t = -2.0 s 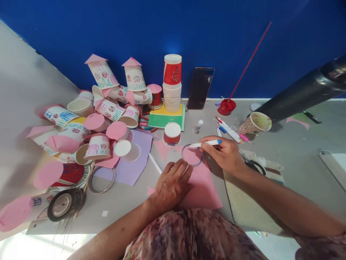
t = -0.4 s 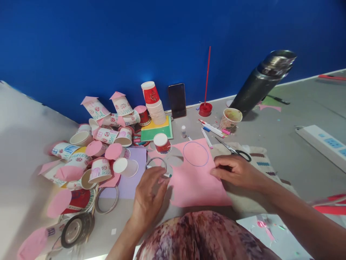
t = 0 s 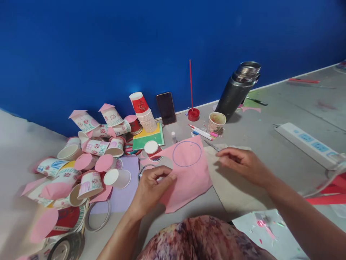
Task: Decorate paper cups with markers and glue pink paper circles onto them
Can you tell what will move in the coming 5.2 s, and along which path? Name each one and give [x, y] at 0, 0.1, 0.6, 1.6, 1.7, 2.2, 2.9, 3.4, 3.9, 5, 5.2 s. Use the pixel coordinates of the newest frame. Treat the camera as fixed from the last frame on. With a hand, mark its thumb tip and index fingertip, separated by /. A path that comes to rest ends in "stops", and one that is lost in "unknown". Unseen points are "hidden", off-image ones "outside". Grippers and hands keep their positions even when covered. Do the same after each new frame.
pink paper sheet with traced circle: [185, 172] [181, 173] [175, 171] [162, 182] [162, 183] [161, 183] [159, 184] [157, 185] [157, 187] stops
black-handled scissors: [217, 150] [222, 153] [222, 152] [177, 162] [175, 163] [176, 165] [176, 167] stops
left hand: [175, 175]/[173, 182] [171, 172]/[167, 181] [163, 172]/[159, 181] [152, 165]/[142, 183] [151, 166]/[139, 185] [151, 168]/[142, 186] [150, 169]/[141, 187] [150, 169]/[141, 188] [152, 171]/[142, 189] stops
right hand: [223, 156]/[222, 158] [225, 157]/[227, 158] [230, 158]/[235, 161] [180, 176]/[188, 171] [180, 177]/[189, 174] [183, 178]/[190, 175] [181, 180]/[191, 177] stops

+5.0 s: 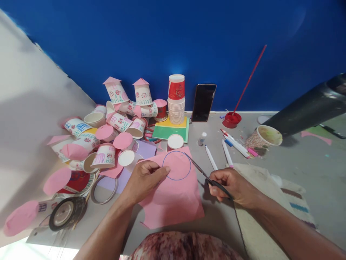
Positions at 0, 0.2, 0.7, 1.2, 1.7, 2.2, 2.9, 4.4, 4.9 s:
pink paper sheet with traced circle: [172, 188] [172, 189] [170, 190] [170, 193] [170, 194] [168, 195] [168, 193] [172, 193] [172, 193]
black-handled scissors: [207, 178] [207, 179] [208, 180] [209, 181] [211, 182] [212, 182] [212, 185] [210, 183] [210, 182]
left hand: [170, 168]/[154, 185] [169, 168]/[154, 185] [167, 169]/[151, 186] [169, 172]/[149, 184] [170, 172]/[148, 183] [169, 174]/[147, 183] [175, 173]/[153, 184] [174, 170]/[152, 183] [174, 169]/[152, 184]
right hand: [204, 192]/[215, 193] [204, 193]/[216, 193] [202, 196]/[221, 194] [205, 198]/[219, 196] [206, 197]/[221, 196] [209, 197]/[225, 196] [214, 204]/[222, 201] [217, 199]/[217, 199] [215, 198]/[217, 198]

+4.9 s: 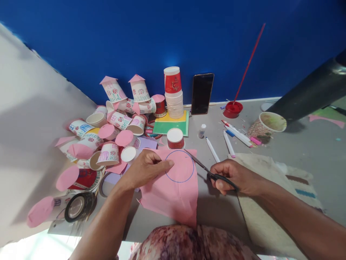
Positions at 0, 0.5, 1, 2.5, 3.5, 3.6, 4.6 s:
pink paper sheet with traced circle: [172, 184] [172, 184] [171, 185] [168, 185] [165, 193] stops
black-handled scissors: [210, 173] [209, 173] [210, 173] [210, 175] [211, 182] stops
left hand: [173, 162]/[153, 176] [174, 163]/[152, 175] [173, 163]/[152, 175] [172, 165]/[151, 176] [173, 174]/[147, 179] stops
right hand: [214, 187]/[218, 188] [214, 186]/[217, 188] [215, 188]/[218, 188] [212, 190]/[219, 190] [217, 205]/[222, 198] stops

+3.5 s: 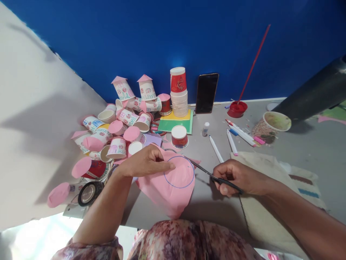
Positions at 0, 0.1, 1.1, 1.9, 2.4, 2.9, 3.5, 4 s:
left hand: [176, 166]/[152, 169] [176, 166]/[153, 169] [177, 167]/[154, 167] [181, 168]/[156, 164] [181, 168]/[157, 164] [181, 169]/[158, 165] [182, 171]/[158, 167] [182, 171]/[160, 167]

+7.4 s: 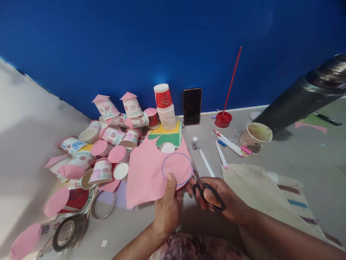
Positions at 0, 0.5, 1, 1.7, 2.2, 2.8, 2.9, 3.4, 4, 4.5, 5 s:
pink paper sheet with traced circle: [155, 172] [155, 173] [153, 173] [151, 173] [150, 170] stops
black-handled scissors: [198, 182] [200, 182] [200, 182] [200, 184] [200, 186] [200, 189] [200, 189] [199, 189] [200, 191] stops
right hand: [206, 192]/[199, 200] [205, 194]/[201, 201] [205, 195]/[203, 201] [206, 197]/[204, 203] [207, 202]/[205, 207] [208, 206]/[207, 209] [207, 206]/[207, 209] [200, 211]/[206, 208] [198, 212]/[206, 209] [199, 213]/[207, 209] [201, 216]/[208, 210]

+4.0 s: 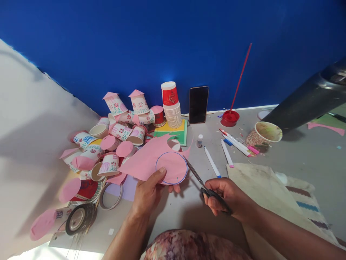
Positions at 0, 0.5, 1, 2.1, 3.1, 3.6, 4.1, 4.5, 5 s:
black-handled scissors: [204, 186] [204, 185] [205, 188] [205, 189] [204, 191] [204, 193] [204, 194] [204, 195] [204, 197]
left hand: [168, 168]/[174, 184] [169, 171]/[177, 184] [169, 172]/[175, 186] [169, 174]/[175, 192] [167, 171]/[168, 175] [167, 173]/[169, 175] [168, 175]/[168, 177] [168, 178]/[168, 182] [168, 181]/[167, 186]
right hand: [202, 205]/[210, 204] [203, 206]/[211, 204] [205, 209]/[211, 205] [209, 208]/[214, 207] [204, 211]/[212, 208] [203, 216]/[213, 210] [203, 215]/[215, 211] [204, 218]/[215, 213] [204, 222]/[215, 216]

